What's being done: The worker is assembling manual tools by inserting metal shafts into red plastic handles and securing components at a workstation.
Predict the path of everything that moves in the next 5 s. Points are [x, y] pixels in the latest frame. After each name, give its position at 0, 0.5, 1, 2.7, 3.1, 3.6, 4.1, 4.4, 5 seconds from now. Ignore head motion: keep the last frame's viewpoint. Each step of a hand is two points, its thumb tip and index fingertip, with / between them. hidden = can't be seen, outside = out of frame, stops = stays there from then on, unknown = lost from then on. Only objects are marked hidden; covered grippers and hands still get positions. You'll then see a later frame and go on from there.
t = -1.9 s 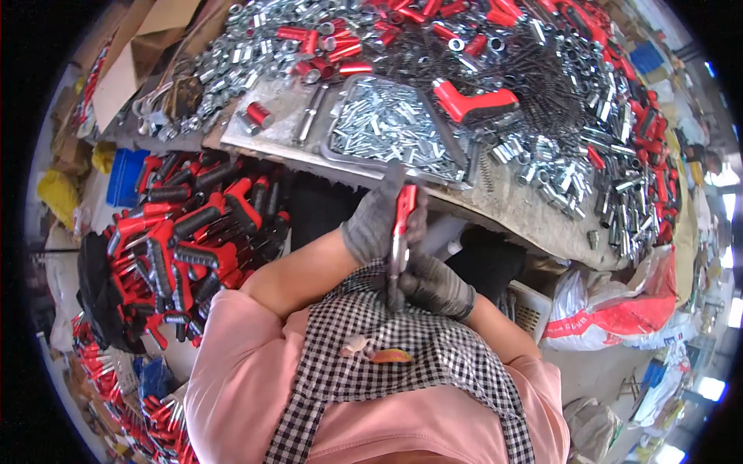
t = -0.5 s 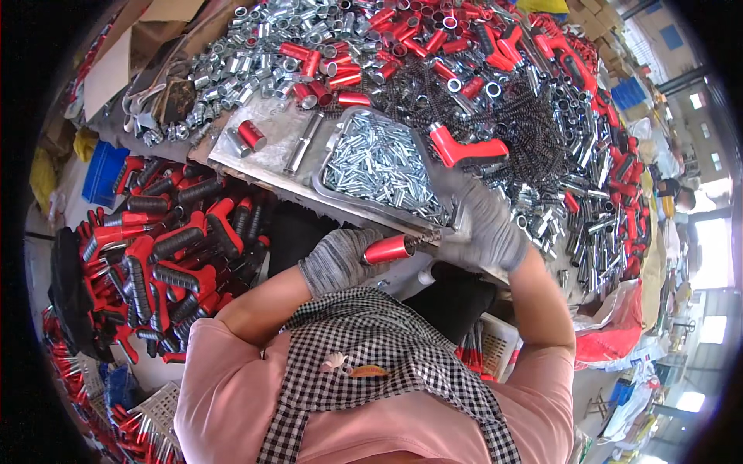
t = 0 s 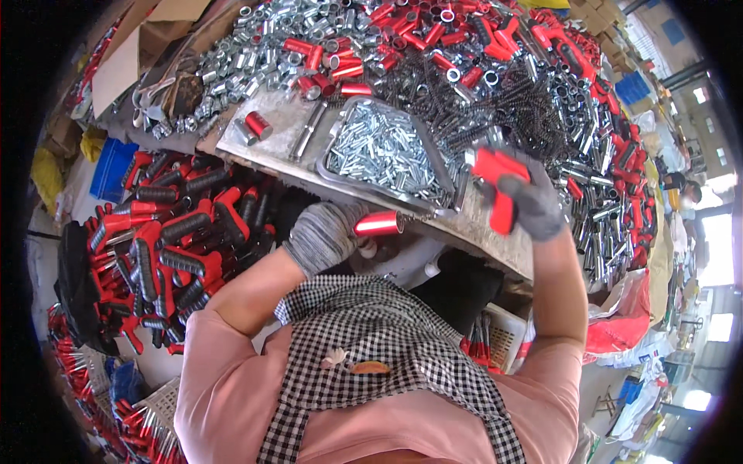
metal barrel with red sleeve: [355, 229] [378, 275] [388, 238] [392, 215] [383, 231] [387, 228] [378, 271] [388, 240] [386, 236]
red pistol-grip handle: [505, 183] [476, 277] [457, 295] [451, 286] [459, 270] [450, 282] [474, 268] [461, 276] [446, 290]
left hand: [364, 235]/[365, 212] [373, 299]/[386, 277] [385, 240]/[395, 217] [385, 213]/[393, 194] [378, 241]/[383, 221] [377, 236]/[384, 209] [375, 303]/[359, 292] [386, 254]/[382, 228] [380, 231]/[378, 219]
right hand: [492, 188]/[482, 152] [460, 297]/[441, 282] [445, 284]/[436, 262] [457, 268]/[421, 254] [455, 271]/[444, 238] [444, 272]/[425, 258] [457, 288]/[442, 271] [447, 289]/[446, 254] [431, 288]/[431, 257]

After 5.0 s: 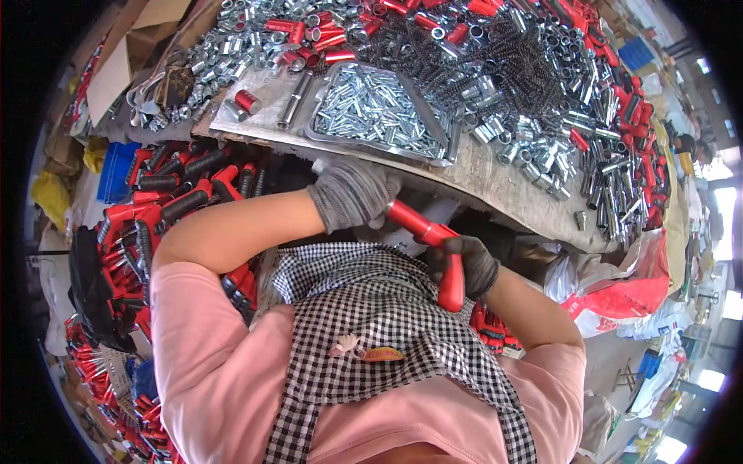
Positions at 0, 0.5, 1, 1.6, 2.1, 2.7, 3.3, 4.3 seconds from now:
metal barrel with red sleeve: [384, 205] [360, 214] [293, 160] [325, 196] [341, 205] [306, 220] [282, 219] [329, 219]
red pistol-grip handle: [450, 258] [420, 244] [330, 246] [297, 240] [302, 256] hidden hidden hidden
small silver nozzle: hidden hidden hidden hidden [355, 130] [317, 189] [292, 192] [366, 192]
left hand: [377, 201]/[375, 190] [355, 215]/[355, 202] [251, 121]/[287, 111] [336, 190]/[361, 189] [351, 205]/[373, 182] [324, 220]/[334, 174] [301, 212]/[302, 189] [370, 214]/[374, 176]
right hand: [435, 256]/[431, 224] [411, 263]/[409, 213] [341, 272]/[315, 209] [349, 50]/[346, 41] [361, 131]/[352, 120] [313, 203]/[297, 174] [256, 141]/[249, 137] [381, 160]/[358, 133]

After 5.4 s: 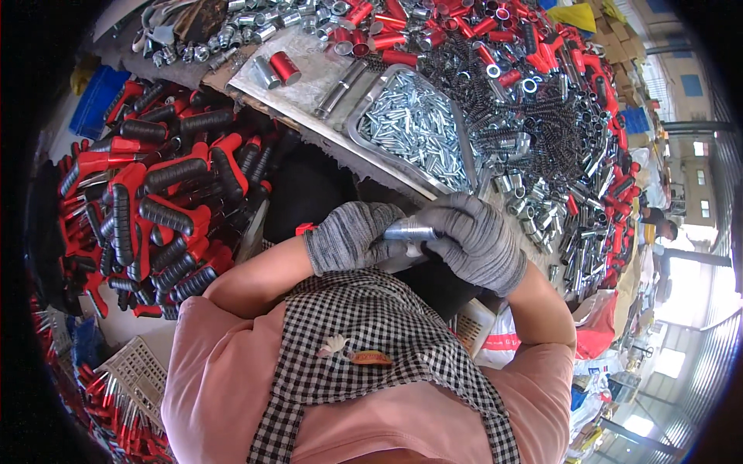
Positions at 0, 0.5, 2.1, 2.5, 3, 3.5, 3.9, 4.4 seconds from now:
metal barrel with red sleeve: [366, 237] [369, 235] [392, 221] [400, 253] [391, 243] [399, 239] [408, 235] [422, 228]
red pistol-grip handle: [305, 230] [310, 231] [441, 275] [414, 268] [401, 260] [418, 263] [434, 266] [457, 271]
small silver nozzle: [427, 233] [442, 229] [348, 183] hidden hidden hidden hidden [405, 190]
silver threaded cap: [406, 233] [416, 230] [359, 192] hidden hidden hidden hidden [410, 205]
left hand: [399, 251]/[404, 222] [397, 251]/[406, 218] [379, 208]/[392, 209] [414, 235]/[424, 244] [395, 216]/[410, 224] [388, 250]/[392, 237] [385, 254]/[377, 245] [404, 180]/[408, 189]
right hand: [424, 263]/[422, 223] [430, 247]/[442, 190] [439, 271]/[425, 251] [413, 261]/[410, 255] [401, 228]/[402, 220] [385, 191]/[389, 177] [383, 216]/[382, 197] [453, 283]/[442, 256]

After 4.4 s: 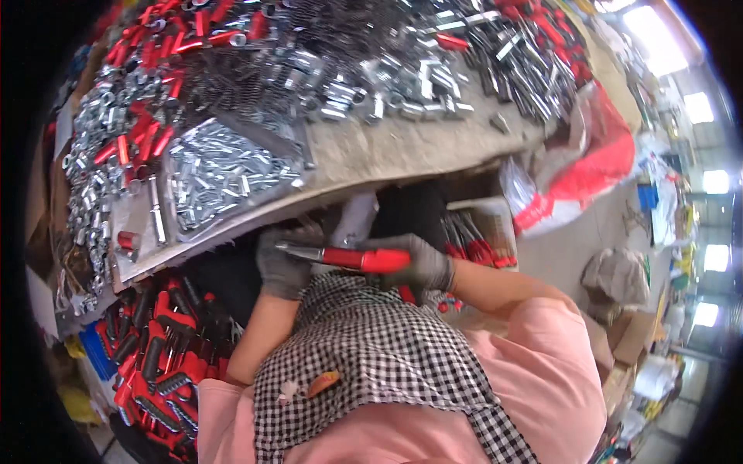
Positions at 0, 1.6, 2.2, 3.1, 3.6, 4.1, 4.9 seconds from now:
long steel tube: hidden hidden hidden hidden hidden [218, 97] [287, 270]
small steel pin: hidden hidden [206, 265] hidden hidden hidden [248, 243]
left hand: [285, 230]/[297, 230] [376, 296]/[368, 275] [215, 248]/[205, 237] [255, 228]/[240, 218] [259, 228]/[243, 221] [237, 237]/[224, 221] [267, 261]/[253, 224]
right hand: [390, 280]/[365, 262] [514, 279]/[516, 276] [502, 225]/[505, 223] [290, 42]/[283, 40] [300, 42]/[304, 36] [255, 102]/[246, 98] [306, 282]/[292, 272]

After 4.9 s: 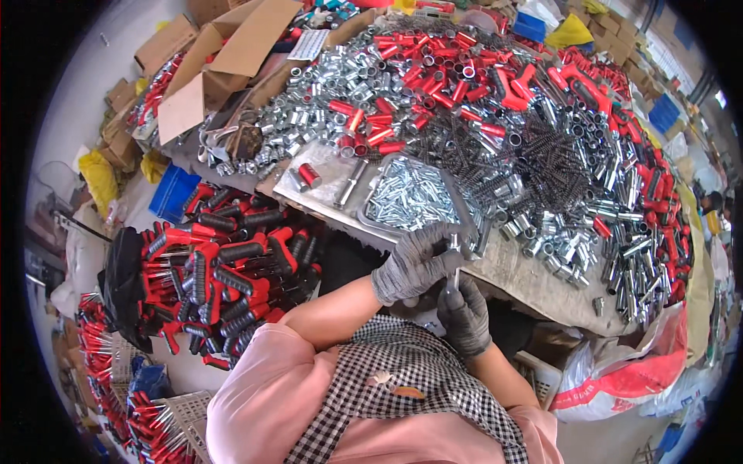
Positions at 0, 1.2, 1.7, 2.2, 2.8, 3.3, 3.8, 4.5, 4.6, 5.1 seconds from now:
long steel tube: [454, 276] [466, 261] [492, 254] [485, 272] [477, 276] [518, 263] [503, 191] hidden hidden hidden
left hand: [459, 260]/[464, 235] [478, 253]/[492, 226] [504, 249]/[513, 223] [497, 267]/[505, 247] [484, 278]/[477, 259] [475, 246]/[477, 196] [364, 115]/[336, 114] [439, 164]/[426, 160] [441, 166]/[428, 163] [438, 169]/[426, 170]
right hand: [456, 292]/[442, 281] [466, 283]/[454, 267] [482, 284]/[477, 258] [478, 293]/[474, 266] [470, 300]/[463, 275] [511, 261]/[509, 249] [494, 269]/[456, 232] [468, 343]/[435, 294] [462, 340]/[434, 290] [406, 308]/[397, 263]

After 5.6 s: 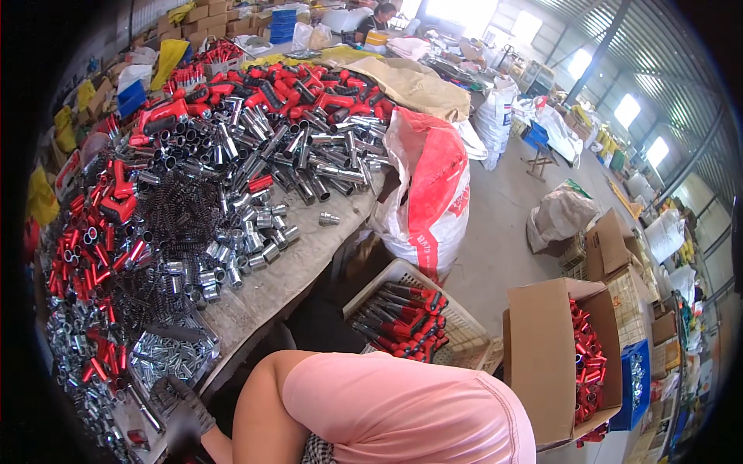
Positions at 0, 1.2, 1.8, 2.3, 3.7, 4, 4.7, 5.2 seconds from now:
long steel tube: hidden outside [236, 338] [237, 338] [220, 313] [223, 318] [219, 397] [245, 417]
handful of red sleeves: hidden hidden [88, 297] [88, 268] [114, 356] [117, 354] [128, 443] [128, 443]
left hand: [165, 377]/[162, 379] [191, 441]/[191, 444] [112, 313]/[110, 308] [109, 285]/[105, 271] [119, 350]/[110, 353] [126, 353]/[110, 341] [187, 423]/[184, 411] [255, 425]/[247, 418]
right hand: outside outside [254, 352]/[242, 338] [250, 355]/[241, 343] [234, 339]/[227, 324] [235, 339]/[228, 327] [253, 388]/[231, 378] [275, 434]/[240, 405]

